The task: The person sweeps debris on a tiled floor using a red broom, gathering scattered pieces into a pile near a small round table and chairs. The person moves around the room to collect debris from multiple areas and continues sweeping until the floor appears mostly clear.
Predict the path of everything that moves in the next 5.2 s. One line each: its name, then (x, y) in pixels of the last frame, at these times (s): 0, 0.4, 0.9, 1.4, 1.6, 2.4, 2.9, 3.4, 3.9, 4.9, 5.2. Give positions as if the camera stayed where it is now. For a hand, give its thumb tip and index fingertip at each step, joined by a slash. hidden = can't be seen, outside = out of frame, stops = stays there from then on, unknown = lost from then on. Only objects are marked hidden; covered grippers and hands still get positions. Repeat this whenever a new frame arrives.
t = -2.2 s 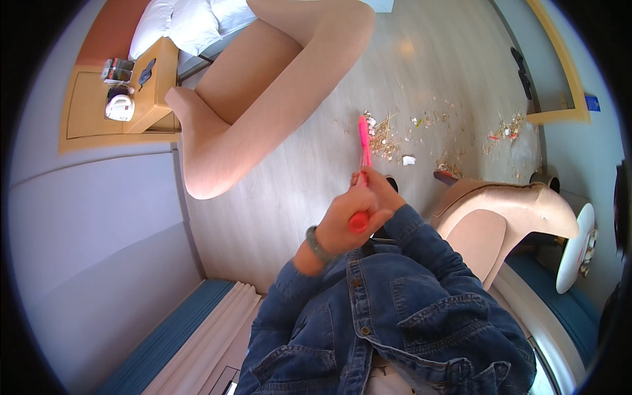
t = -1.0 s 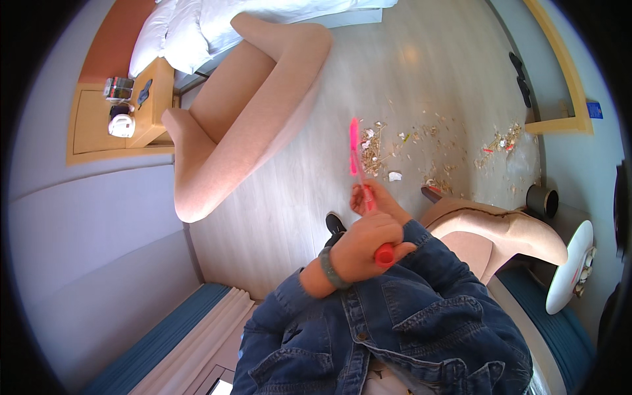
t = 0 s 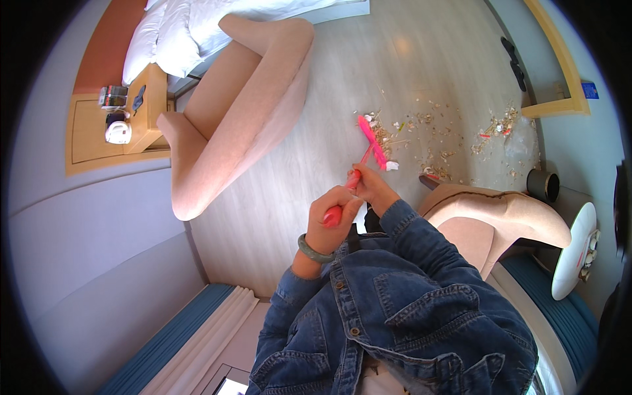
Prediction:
red broom: (363, 161) (342, 177) (368, 166) (315, 194) (275, 217) (335, 154) (355, 132) (399, 115) (373, 88) (392, 32) (420, 22)
pile of shells and paper scraps: (381, 136) (397, 129) (387, 128) (384, 125) (384, 125) (384, 125) (384, 125) (396, 123) (406, 115) stops
left hand: (354, 201)/(352, 208) (333, 232)/(327, 239) (392, 209)/(381, 210) (353, 262)/(336, 261) (323, 255)/(309, 254) (392, 204)/(374, 200) (416, 178)/(401, 173) (453, 184)/(437, 173) (426, 141)/(414, 129) (442, 49)/(426, 42) (466, 32)/(453, 27)
right hand: (352, 165)/(351, 168) (327, 184)/(326, 187) (364, 167)/(364, 168) (326, 190)/(328, 197) (290, 213)/(291, 221) (363, 157)/(355, 161) (372, 140)/(364, 138) (406, 122)/(406, 126) (397, 103)/(389, 103) (404, 57)/(404, 60) (434, 46)/(433, 48)

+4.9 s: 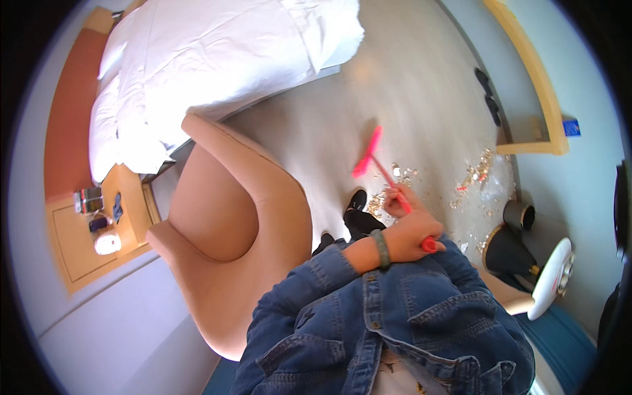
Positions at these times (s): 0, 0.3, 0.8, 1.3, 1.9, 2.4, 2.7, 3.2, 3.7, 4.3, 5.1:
red broom: (387, 178) (418, 158) (361, 106) (313, 84) (318, 92) (306, 86) (295, 76) (305, 82) (331, 93) (330, 90) (397, 106)
left hand: (441, 252)/(427, 241) (469, 229)/(459, 215) (475, 154)/(469, 141) (412, 37)/(399, 41) (384, 30)/(374, 41) (347, 44)/(346, 34) (333, 36)/(334, 26) (346, 50)/(350, 44) (383, 56)/(388, 51) (376, 65)/(379, 61) (462, 38)/(447, 55)
right hand: (395, 184)/(394, 188) (426, 168)/(424, 169) (389, 115)/(385, 125) (333, 84)/(338, 86) (332, 88)/(336, 87) (313, 81)/(316, 79) (303, 71)/(305, 70) (314, 77)/(315, 75) (342, 86)/(343, 83) (337, 89)/(342, 87) (393, 109)/(393, 106)

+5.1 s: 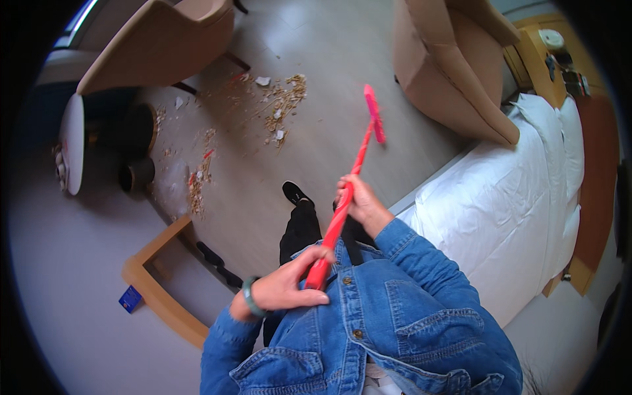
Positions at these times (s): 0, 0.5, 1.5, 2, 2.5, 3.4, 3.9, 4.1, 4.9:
red broom: (357, 170) (287, 173) (237, 107) (237, 105) (213, 103) (231, 105) (248, 77) (302, 56) (229, 106)
pile of shells and paper scraps: (283, 104) (283, 104) (276, 98) (268, 109) (233, 134) stops
left hand: (330, 300)/(334, 263) (241, 226)/(243, 231) (201, 176)/(194, 180) (201, 137)/(198, 150) (199, 138)/(191, 149) (203, 142)/(208, 147) (229, 119)/(220, 128) (277, 91)/(270, 97) (220, 148)/(201, 151)
right hand: (343, 176)/(343, 180) (286, 176)/(284, 183) (253, 123)/(256, 127) (246, 131)/(247, 133) (228, 131)/(231, 134) (237, 132)/(236, 138) (257, 98)/(259, 107) (303, 79)/(305, 84) (231, 138)/(232, 143)

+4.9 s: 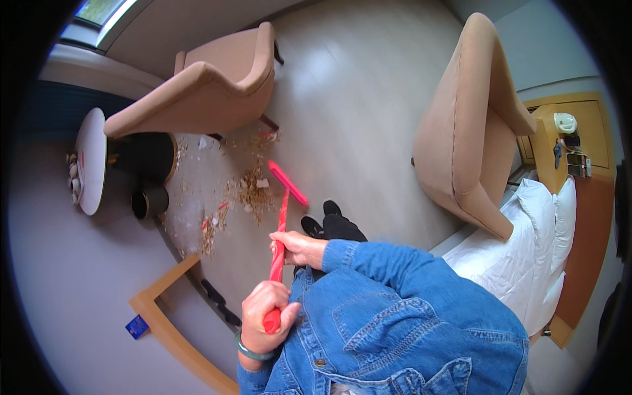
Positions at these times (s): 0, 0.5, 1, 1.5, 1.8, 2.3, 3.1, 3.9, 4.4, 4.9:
red broom: (281, 226) (376, 121) (382, 123) (302, 157) (306, 112) (294, 140) (235, 230) (231, 183) (207, 215) (237, 196)
pile of shells and paper scraps: (253, 192) (253, 192) (253, 192) (253, 192) (253, 192) (253, 192) (240, 201) (228, 199) (215, 196) (222, 197)
left hand: (297, 304)/(285, 308) (380, 171)/(370, 171) (376, 160)/(370, 163) (317, 218)/(304, 224) (321, 160)/(315, 166) (293, 185)/(292, 194) (252, 297)/(249, 306) (244, 231)/(241, 239) (223, 272)/(217, 279) (221, 249)/(227, 256)
right hand: (270, 234)/(272, 240) (363, 129)/(361, 134) (365, 140)/(362, 143) (292, 177)/(294, 182) (303, 126)/(303, 133) (294, 158)/(295, 162) (250, 234)/(255, 239) (247, 193)/(250, 196) (229, 228)/(231, 232) (255, 207)/(255, 211)

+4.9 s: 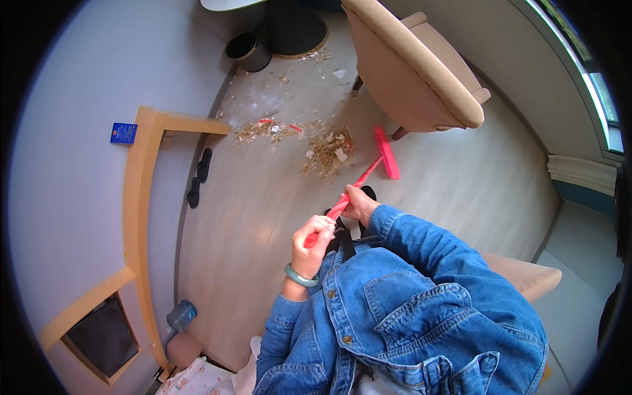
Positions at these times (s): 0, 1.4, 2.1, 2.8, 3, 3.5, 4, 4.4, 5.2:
red broom: (358, 184) (337, 178) (386, 195) (381, 214) (361, 224) (328, 259) (338, 297) (333, 293) (230, 182)
pile of shells and paper scraps: (330, 150) (304, 146) (302, 148) (302, 148) (302, 148) (302, 148) (302, 148) (302, 148) (278, 146)
left hand: (328, 227)/(327, 237) (329, 232)/(323, 245) (358, 256)/(354, 264) (359, 255)/(359, 250) (325, 263)/(324, 259) (297, 283)/(295, 279) (308, 321)/(309, 317) (300, 313)/(298, 309) (182, 209)/(178, 208)
right hand: (342, 188)/(338, 191) (319, 186)/(319, 189) (359, 201)/(356, 207) (380, 206)/(376, 211) (365, 217)/(361, 221) (333, 244)/(328, 250) (339, 275)/(333, 279) (333, 270)/(327, 274) (243, 175)/(240, 177)

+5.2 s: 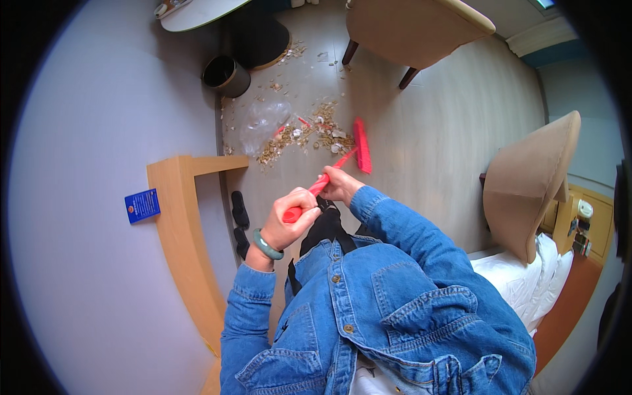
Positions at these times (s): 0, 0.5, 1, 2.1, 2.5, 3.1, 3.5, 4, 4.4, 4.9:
red broom: (335, 168) (340, 190) (331, 188) (347, 158) (298, 143) (334, 113) (329, 116) (282, 118) (324, 121) (339, 148)
pile of shells and paper scraps: (328, 133) (313, 130) (313, 130) (313, 130) (291, 118) (277, 107) (277, 107) (281, 99) (283, 112) (283, 112)
left hand: (319, 213)/(312, 215) (312, 268)/(301, 266) (306, 235)/(298, 235) (329, 197)/(320, 201) (291, 190)/(281, 194) (353, 169)/(338, 169) (319, 143)/(314, 149) (299, 192)/(281, 196) (314, 199)/(298, 201) (323, 182)/(319, 185)
right hand: (322, 170)/(321, 173) (328, 192)/(327, 196) (314, 190)/(314, 193) (337, 163)/(336, 166) (288, 159)/(287, 161) (327, 126)/(326, 134) (320, 128)/(319, 132) (270, 141)/(271, 148) (312, 136)/(311, 145) (327, 155)/(325, 160)

